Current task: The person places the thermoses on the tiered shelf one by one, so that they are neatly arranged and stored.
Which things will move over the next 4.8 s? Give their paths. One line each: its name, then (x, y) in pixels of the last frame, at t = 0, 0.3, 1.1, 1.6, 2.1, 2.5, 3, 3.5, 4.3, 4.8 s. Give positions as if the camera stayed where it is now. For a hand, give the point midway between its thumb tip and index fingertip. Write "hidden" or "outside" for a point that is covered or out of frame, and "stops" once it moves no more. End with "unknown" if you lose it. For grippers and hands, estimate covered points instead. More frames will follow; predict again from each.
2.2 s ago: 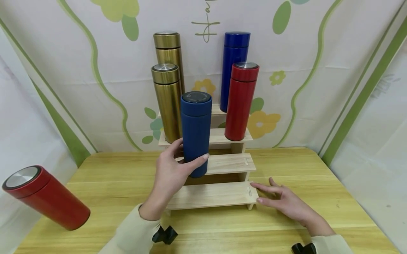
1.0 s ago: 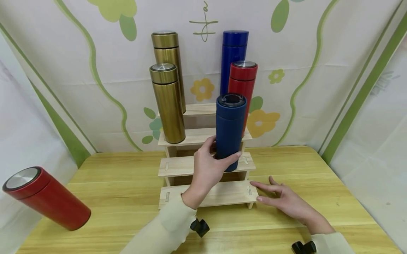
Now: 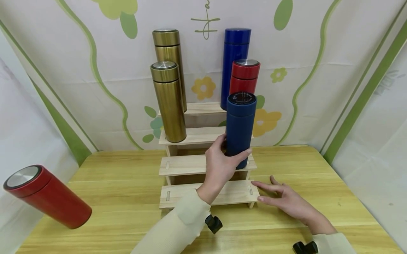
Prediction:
left hand: (242, 141) (243, 141) (242, 142) (231, 147) (213, 151) (191, 158) (172, 166) (145, 172) (48, 172) (13, 186)

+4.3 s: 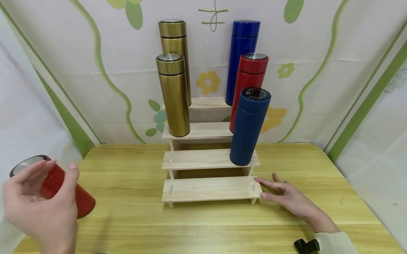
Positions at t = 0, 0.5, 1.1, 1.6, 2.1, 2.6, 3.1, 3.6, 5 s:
red thermos with silver top: (55, 188) (55, 188) (54, 188) (54, 188) (54, 188) (54, 187) (54, 187) (56, 185) (74, 160)
left hand: (52, 163) (18, 177) (47, 183) (55, 184) (59, 185) (61, 186) (61, 187) (65, 184) (89, 165)

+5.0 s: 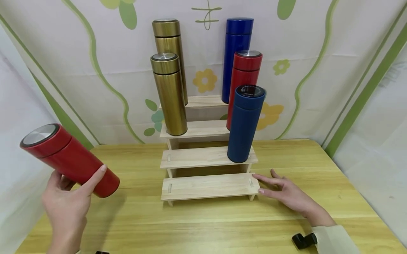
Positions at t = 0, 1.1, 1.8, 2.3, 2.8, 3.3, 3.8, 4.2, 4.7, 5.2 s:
red thermos with silver top: (71, 161) (110, 138) (135, 128) (153, 126) (164, 125) (168, 126) (169, 127) (169, 128) (168, 127) hidden
left hand: (88, 165) (123, 144) (146, 133) (162, 131) (170, 131) (175, 131) stops

